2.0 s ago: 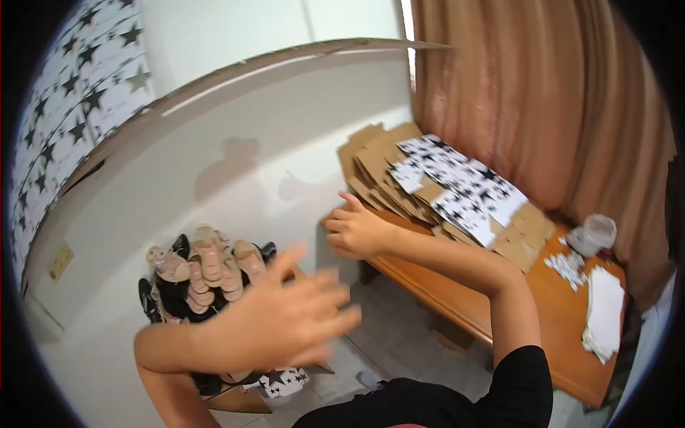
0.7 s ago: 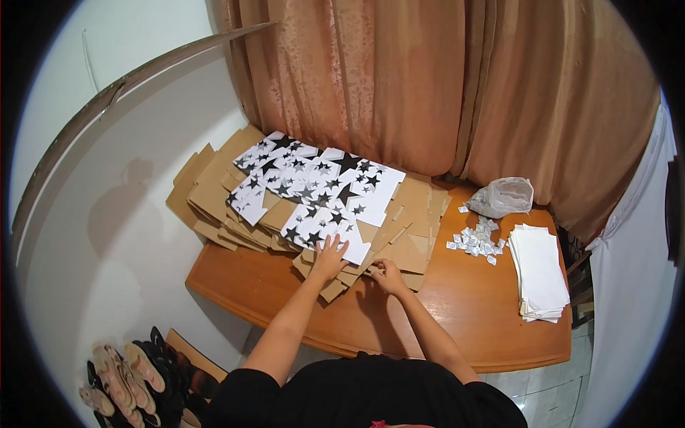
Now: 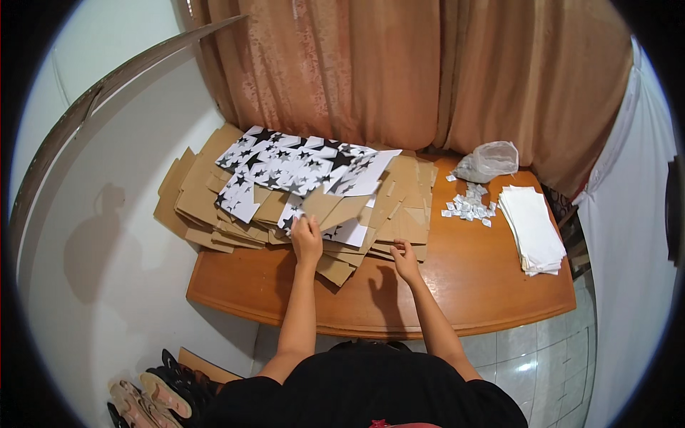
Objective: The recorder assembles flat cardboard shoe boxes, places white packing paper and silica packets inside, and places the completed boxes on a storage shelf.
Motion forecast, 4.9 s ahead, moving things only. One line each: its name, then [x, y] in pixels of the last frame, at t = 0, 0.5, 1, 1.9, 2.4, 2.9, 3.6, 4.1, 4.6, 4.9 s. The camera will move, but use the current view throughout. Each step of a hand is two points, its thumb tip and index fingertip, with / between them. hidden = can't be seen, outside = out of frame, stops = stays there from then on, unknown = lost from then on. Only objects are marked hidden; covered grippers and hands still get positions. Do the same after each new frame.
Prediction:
star-patterned cardboard shoe box: [342, 193] [417, 212] [503, 246] [498, 269] [505, 270] [503, 271] [501, 271] [487, 270] [490, 271] [492, 270]
left hand: [316, 218]/[313, 227] [339, 219]/[340, 218] [426, 243]/[423, 237] [412, 273]/[408, 271] [453, 280]/[434, 268] [468, 311]/[444, 273] [468, 303]/[451, 260] unknown
right hand: [391, 247]/[395, 240] [471, 246]/[472, 238] [533, 268]/[527, 265] [530, 280]/[536, 268] [526, 274]/[531, 259] [516, 266]/[526, 242] [516, 273]/[512, 261] [537, 265]/[532, 267] [496, 265]/[505, 245] [494, 271]/[504, 247]

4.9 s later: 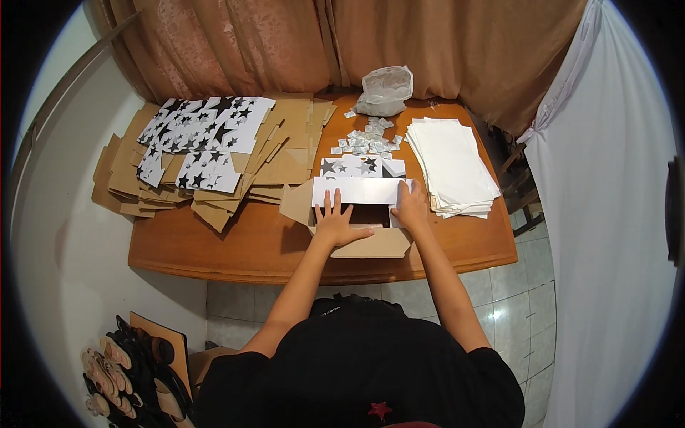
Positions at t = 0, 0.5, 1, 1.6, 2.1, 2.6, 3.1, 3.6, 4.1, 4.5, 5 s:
star-patterned cardboard shoe box: [362, 208] [361, 204] [361, 204] [361, 206] [364, 209] [365, 210] [364, 209] [359, 187] [359, 186] [364, 194] [357, 187]
left hand: [371, 239]/[350, 206] [331, 212]/[310, 192] [351, 223]/[343, 213] [344, 246]/[344, 223] [336, 199]/[322, 188] [337, 209]/[321, 189] [326, 210]/[314, 211] [321, 189]/[298, 176] [386, 231]/[393, 207] [392, 240]/[394, 217] [311, 209]/[311, 202]
right hand: [393, 210]/[404, 183] [383, 206]/[400, 175] [382, 205]/[396, 176] [381, 204]/[398, 178] [400, 187]/[410, 177] [390, 211]/[407, 183] [396, 204]/[420, 187] [399, 193]/[428, 179] [427, 180]/[420, 180] [408, 200]/[414, 193] [407, 201]/[408, 188]

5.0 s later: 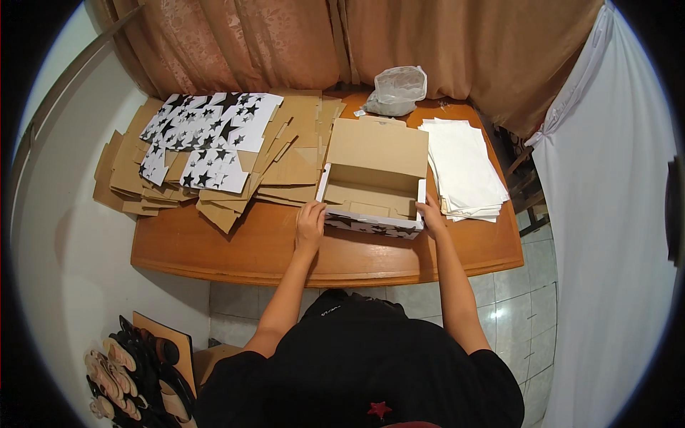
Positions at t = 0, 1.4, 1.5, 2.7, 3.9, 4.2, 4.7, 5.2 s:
star-patterned cardboard shoe box: [372, 193] [393, 171] [396, 171] [372, 172] [372, 172] [372, 172] [373, 176] [373, 188]
white packing paper sheet: [464, 167] [463, 163] [464, 164] [411, 150] [368, 172] [371, 174] [369, 182] [369, 195]
left hand: [322, 211]/[322, 204] [431, 208]/[431, 195] [438, 207]/[438, 196] [376, 174]/[375, 165] [391, 210]/[381, 214] [395, 216]/[387, 220] [348, 162]/[335, 152] [349, 173]/[331, 171]
right hand: [417, 203]/[418, 190] [451, 208]/[457, 198] [450, 209]/[455, 200] [447, 185]/[447, 182] [382, 174]/[380, 155] [386, 177]/[386, 154] [401, 166]/[418, 151] [404, 154]/[411, 157]

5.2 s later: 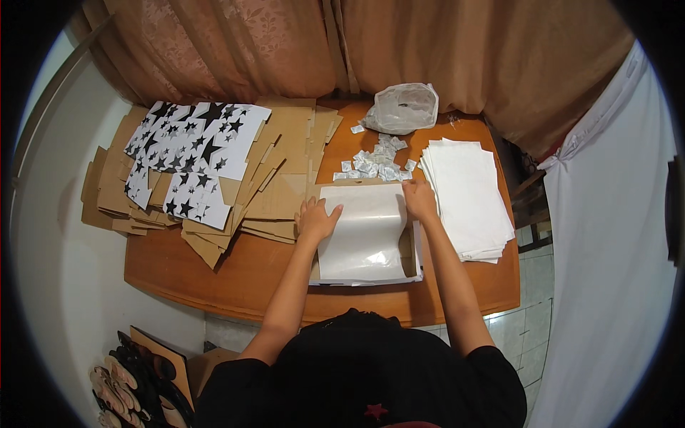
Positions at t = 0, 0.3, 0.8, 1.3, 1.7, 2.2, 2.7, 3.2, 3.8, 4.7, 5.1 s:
white packing paper sheet: [362, 231] [364, 231] [362, 231] [360, 229] [364, 226] [362, 231] [365, 240] [365, 250] [368, 250] hidden hidden
small silica gel packet: [406, 175] [410, 172] [417, 166] [365, 250] [365, 250] [365, 250] [365, 250] hidden hidden hidden hidden
left hand: [340, 207]/[321, 200] [353, 203]/[335, 187] [357, 194]/[345, 182] [329, 192]/[315, 180] [339, 196]/[329, 178] [323, 208]/[316, 187] [320, 222]/[324, 220] [321, 240]/[330, 239] [350, 283]/[351, 265] [352, 282]/[356, 269] [348, 285]/[357, 272]
right hand: [404, 184]/[412, 186] [409, 176]/[407, 174] [419, 169]/[421, 167] [383, 224]/[384, 217] [395, 202]/[418, 192] [402, 216]/[408, 199] [411, 218]/[408, 220] [402, 259]/[399, 236] [432, 195]/[429, 195] [391, 272]/[403, 259] [391, 269]/[398, 257]

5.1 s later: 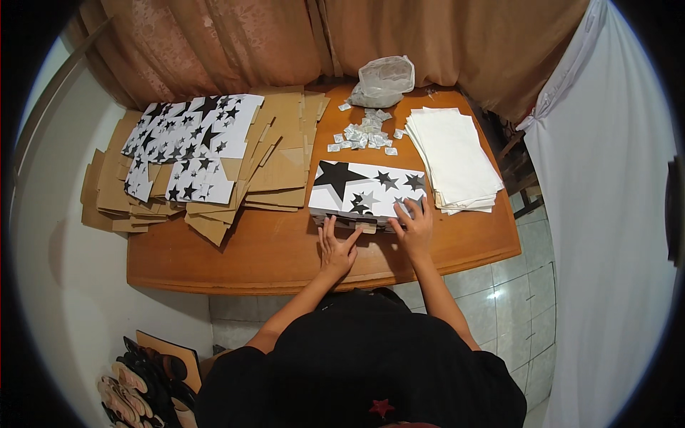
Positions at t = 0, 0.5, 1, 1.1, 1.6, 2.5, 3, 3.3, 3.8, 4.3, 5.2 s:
star-patterned cardboard shoe box: [368, 194] [369, 194] [369, 194] [369, 194] [369, 194] [368, 192] [370, 191] [370, 189] [358, 209] [335, 255] hidden
left hand: [353, 245]/[361, 229] [353, 239]/[362, 226] [354, 237]/[362, 225] [355, 236]/[363, 224] [355, 235]/[363, 222] [350, 232]/[355, 219] [363, 217]/[359, 202] [361, 217]/[359, 205] [339, 226]/[321, 224] [356, 291]/[324, 282] unknown
right hand: [392, 220]/[397, 207] [391, 226]/[394, 212] [374, 230]/[372, 226] [372, 229]/[370, 225] [371, 224]/[371, 221] [371, 220]/[376, 217] [373, 215]/[384, 201] [384, 203]/[396, 187] [401, 206]/[404, 193] [387, 275]/[372, 241] unknown

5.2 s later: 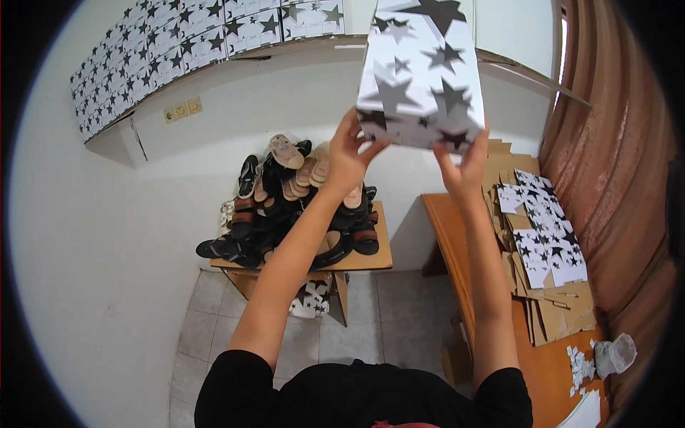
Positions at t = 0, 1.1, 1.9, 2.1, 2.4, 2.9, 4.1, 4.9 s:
star-patterned cardboard shoe box: [421, 73] [377, 17] [377, 24] [377, 24] hidden hidden hidden hidden
star-patterned cardboard shoe box: [548, 254] [548, 254] [548, 254] [548, 254] [548, 254] [548, 254] [565, 254] [557, 372]
left hand: [386, 145]/[365, 105] [355, 41]/[346, 25] [369, 69]/[354, 46] [402, 109]/[392, 89] [469, 190]/[464, 176] [526, 309]/[522, 300] [551, 225]/[553, 224] [553, 304]/[557, 308]
right hand: [435, 145]/[472, 109] [387, 23]/[405, 2] [400, 40]/[414, 20] [415, 87]/[421, 72] [469, 193]/[471, 189] [527, 321]/[528, 322] [537, 342]/[542, 345] outside

